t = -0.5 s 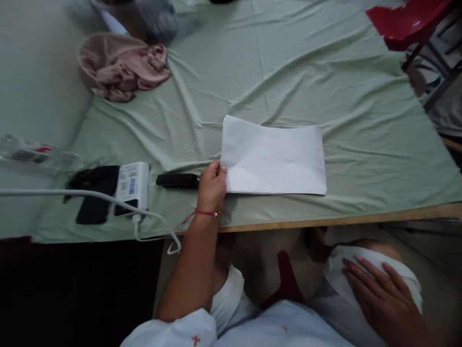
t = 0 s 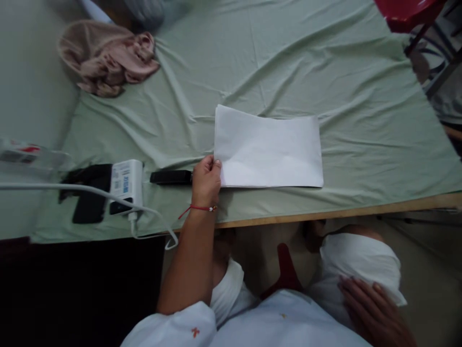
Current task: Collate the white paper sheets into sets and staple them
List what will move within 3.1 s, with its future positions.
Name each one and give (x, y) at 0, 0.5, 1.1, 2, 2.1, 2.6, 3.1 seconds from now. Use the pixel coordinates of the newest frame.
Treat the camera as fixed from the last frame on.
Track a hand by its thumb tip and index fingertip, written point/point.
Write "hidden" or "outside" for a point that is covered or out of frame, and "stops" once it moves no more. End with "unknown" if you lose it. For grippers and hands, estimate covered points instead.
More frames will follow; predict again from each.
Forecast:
stack of white paper sheets: (269, 151) (267, 150) (267, 149) (280, 126) (286, 127) (300, 131) (308, 128)
left hand: (220, 160)/(225, 158) (220, 162)/(224, 160) (221, 160)/(220, 162) (231, 151)/(223, 157) (236, 150)/(227, 160) (247, 144)/(236, 161) (246, 136)/(235, 162)
right hand: (356, 303)/(340, 290) (369, 255)/(364, 251) (382, 222)/(383, 217) (323, 131)/(327, 128) (328, 130)/(330, 131) (332, 136)/(339, 141) (341, 136)/(350, 140)

